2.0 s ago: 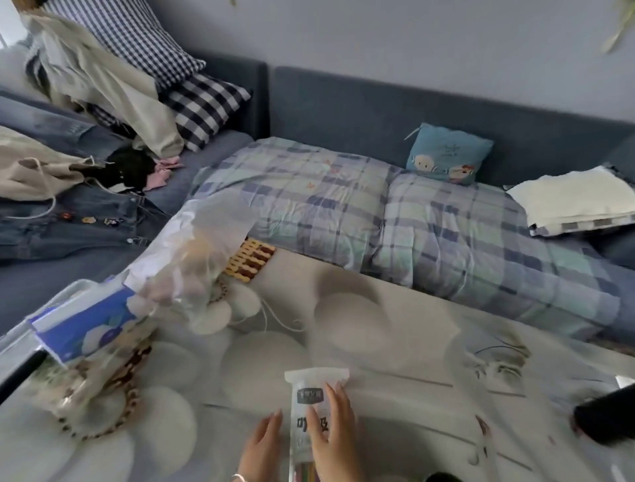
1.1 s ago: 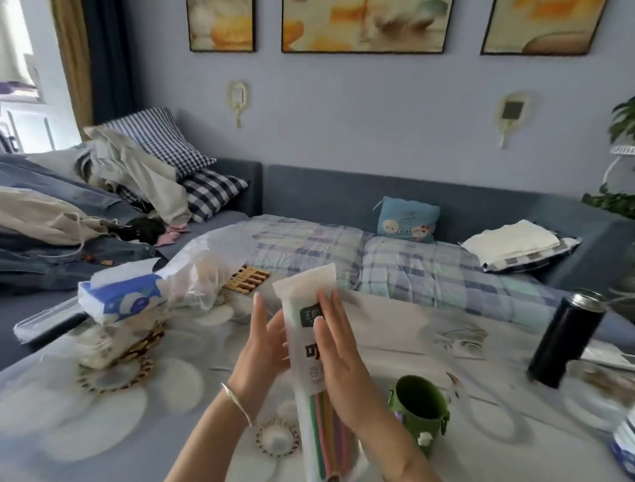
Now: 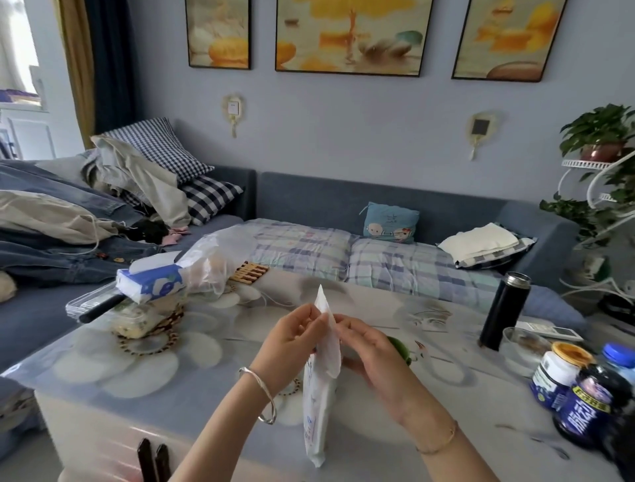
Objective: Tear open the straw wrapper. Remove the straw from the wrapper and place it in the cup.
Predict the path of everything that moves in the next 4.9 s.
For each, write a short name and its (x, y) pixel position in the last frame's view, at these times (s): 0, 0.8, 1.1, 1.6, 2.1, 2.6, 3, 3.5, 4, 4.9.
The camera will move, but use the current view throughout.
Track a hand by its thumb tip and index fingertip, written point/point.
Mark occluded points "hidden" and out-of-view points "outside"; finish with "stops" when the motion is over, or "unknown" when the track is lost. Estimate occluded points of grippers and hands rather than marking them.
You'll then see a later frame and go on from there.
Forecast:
white plastic bag of straws: (320, 376) (311, 338) (297, 301) (279, 309) (266, 275) (272, 343) (270, 337) (284, 340) (273, 344) (288, 329)
small bunch of coral and green straws: hidden hidden hidden hidden hidden hidden (383, 308) (427, 306) (452, 306) (421, 315)
left hand: (333, 312)/(326, 331) (287, 294)/(287, 312) (268, 283)/(306, 316) (314, 294)/(331, 302) (344, 305)/(328, 295) (316, 314)/(338, 319) (317, 309)/(332, 313) (333, 316)/(342, 320) (321, 319)/(331, 329) (347, 317)/(349, 328)
right hand: (332, 324)/(316, 329) (341, 284)/(337, 296) (310, 268)/(313, 276) (342, 290)/(339, 284) (360, 305)/(339, 302) (353, 303)/(355, 313) (371, 300)/(371, 312) (383, 305)/(376, 318) (433, 307)/(423, 322) (360, 328)/(373, 344)

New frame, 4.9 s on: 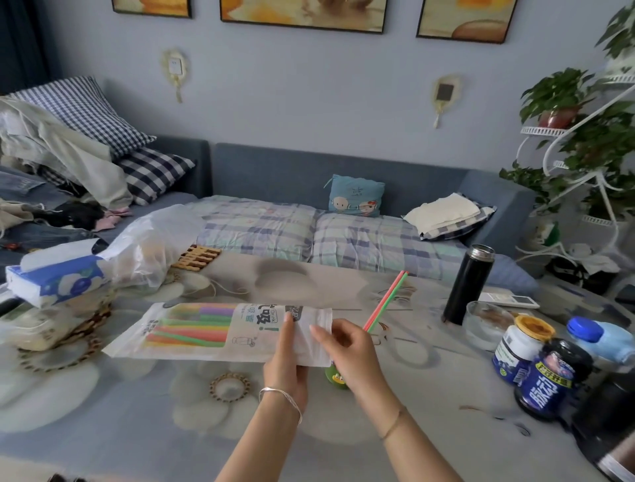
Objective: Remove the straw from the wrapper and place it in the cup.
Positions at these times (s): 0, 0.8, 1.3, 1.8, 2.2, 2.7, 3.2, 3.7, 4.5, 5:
white plastic bag of straws: (223, 333) (201, 267) (205, 346) (208, 351) (221, 349) (232, 347) (217, 353) (232, 350) (230, 346) (201, 346)
bunch of thin green and pink straws: hidden hidden (307, 343) (333, 324) (375, 327) (403, 321) (444, 282) (393, 291) (372, 312) (372, 312)
bunch of blue, yellow and orange straws: hidden hidden hidden hidden hidden hidden (319, 330) (331, 331) (335, 331) (342, 329)
left hand: (296, 312)/(301, 321) (293, 310)/(275, 302) (253, 312)/(270, 317) (257, 317)/(275, 318) (268, 319)/(286, 320) (279, 322)/(288, 325) (264, 329)/(267, 339) (278, 322)/(278, 333) (280, 320)/(284, 329) (252, 316)/(262, 326)
right hand: (311, 325)/(325, 344) (333, 314)/(299, 310) (328, 307)/(331, 325) (336, 303)/(337, 331) (335, 305)/(338, 315) (355, 298)/(341, 311) (425, 261)/(409, 280) (366, 297)/(368, 310) (371, 312)/(368, 335) (361, 311)/(368, 320)

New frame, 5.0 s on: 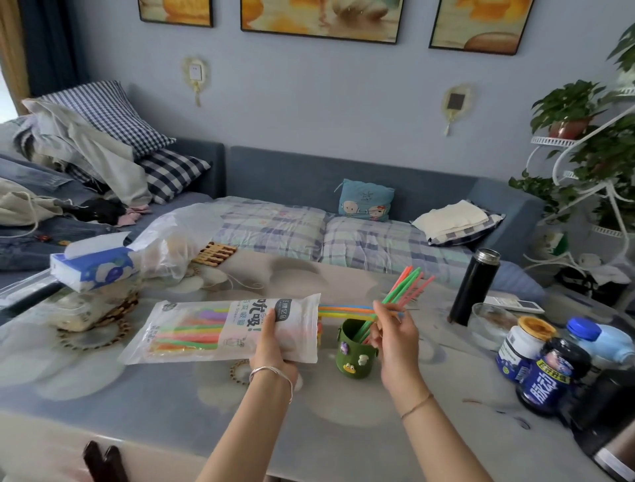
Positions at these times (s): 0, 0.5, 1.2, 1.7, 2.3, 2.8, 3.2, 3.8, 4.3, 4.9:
white plastic bag of straws: (226, 330) (230, 332) (234, 340) (246, 338) (254, 332) (247, 306) (258, 262) (230, 329) (239, 332) (254, 335)
bunch of blue, yellow and orange straws: (359, 313) (380, 320) (410, 299) (420, 283) (394, 297) (397, 286) stops
bunch of purple, green and orange straws: hidden hidden hidden hidden hidden hidden hidden (332, 313) (367, 305) (395, 294)
left hand: (274, 303)/(280, 316) (280, 306)/(279, 315) (276, 313)/(285, 325) (291, 314)/(285, 327) (300, 312)/(294, 326) (308, 304)/(297, 312) (326, 303)/(312, 296) (274, 301)/(276, 317) (285, 309)/(291, 311) (301, 314)/(301, 320)
right hand: (374, 303)/(380, 310) (390, 295)/(372, 308) (432, 278)/(409, 295) (425, 267)/(408, 293) (380, 300)/(398, 300) (369, 316)/(348, 316) (344, 309)/(321, 301) (332, 297)/(332, 312) (334, 294)/(325, 302) (366, 283)/(352, 299)

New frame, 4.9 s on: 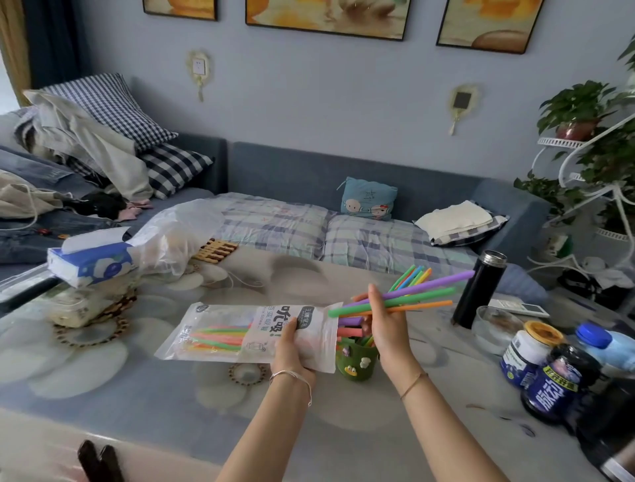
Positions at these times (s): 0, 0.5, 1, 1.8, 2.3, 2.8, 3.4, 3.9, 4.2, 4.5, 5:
white plastic bag of straws: (253, 335) (236, 342) (244, 341) (244, 335) (224, 335) (224, 336) (237, 339) (252, 345) (238, 345) (254, 344) (231, 346)
bunch of purple, green and orange straws: (401, 297) (458, 283) (391, 315) (375, 331) stops
bunch of coral, orange and green straws: hidden (334, 324) (342, 323) (354, 330) (374, 339) (399, 339) (425, 336) (428, 316) (445, 283) (420, 296) (434, 284)
left hand: (302, 315)/(302, 320) (283, 319)/(283, 326) (290, 319)/(287, 327) (295, 316)/(290, 324) (272, 310)/(271, 316) (275, 306)/(274, 319) (291, 317)/(288, 325) (303, 323)/(301, 331) (288, 318)/(284, 330) (298, 323)/(294, 334) (281, 329)/(272, 343)
right hand: (370, 284)/(356, 301) (438, 269)/(421, 281) (373, 311)/(379, 317) (367, 315)/(356, 335) (382, 305)/(384, 316) (399, 297)/(382, 309) (380, 294)/(358, 314) (373, 295)/(358, 318) (404, 277)/(393, 296) (366, 299)/(356, 317) (391, 285)/(381, 295)

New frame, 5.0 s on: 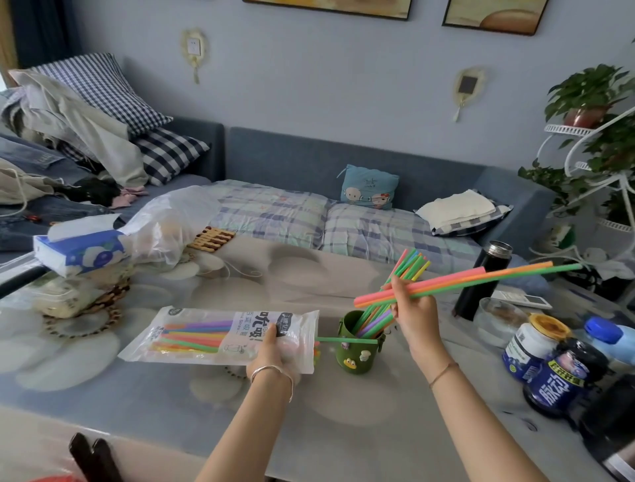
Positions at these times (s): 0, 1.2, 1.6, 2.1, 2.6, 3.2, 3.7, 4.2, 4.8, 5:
white plastic bag of straws: (226, 338) (237, 338) (231, 327) (255, 264) (222, 321) (223, 333) (236, 330) (249, 332) (232, 342) (232, 340)
bunch of coral, orange and green straws: (456, 282) (397, 297) (420, 311) (420, 311) (420, 311) (420, 311) (420, 311) (420, 311) hidden hidden
bunch of purple, orange and blue straws: hidden hidden hidden hidden (344, 323) (359, 318) (409, 320) (425, 312) (414, 281) (392, 292)
bunch of yellow and pink straws: hidden hidden hidden hidden (334, 332) (333, 330) (345, 333) (356, 343) (338, 343) (335, 343)
left hand: (278, 321)/(269, 335) (287, 321)/(279, 333) (286, 306)/(277, 323) (319, 301)/(307, 298) (275, 295)/(273, 306) (271, 309)/(277, 312) (284, 309)/(285, 316) (298, 315)/(294, 324) (282, 320)/(279, 333) (280, 321)/(279, 332)
right hand: (394, 277)/(382, 288) (383, 286)/(396, 281) (397, 318)/(379, 323) (357, 324)/(340, 314) (348, 303)/(347, 316) (373, 296)/(367, 305) (381, 293)/(367, 312) (366, 296)/(353, 316) (390, 274)/(384, 302) (366, 293)/(377, 315)

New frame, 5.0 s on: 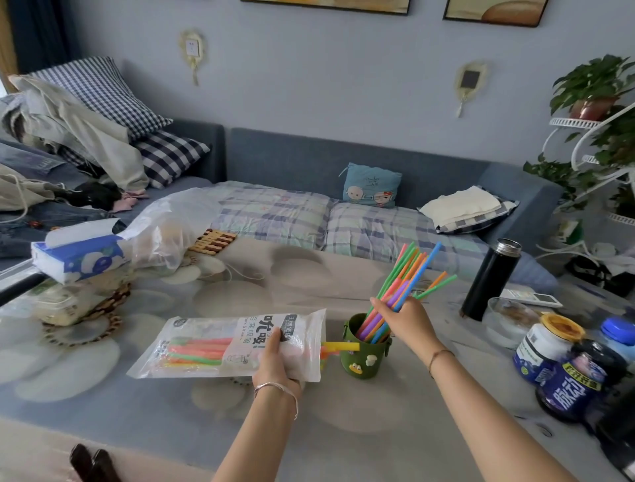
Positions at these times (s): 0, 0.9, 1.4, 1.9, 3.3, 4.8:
white plastic bag of straws: (234, 346) (234, 342) (211, 343) (206, 345) (224, 356) (229, 264)
bunch of purple, orange and blue straws: (399, 295) (410, 309) stops
bunch of yellow and pink straws: (340, 347) (355, 348) (366, 336) (395, 323) (438, 273) (409, 314)
left hand: (283, 326)/(282, 337) (290, 319)/(287, 330) (268, 317)/(271, 324) (263, 319)/(263, 327) (278, 328)/(278, 338) (308, 304)/(296, 304)
right hand: (371, 296)/(383, 318) (379, 319)/(368, 343) (381, 318)/(383, 328) (398, 300)/(396, 336) (413, 268)/(397, 295) (338, 333)/(322, 322)

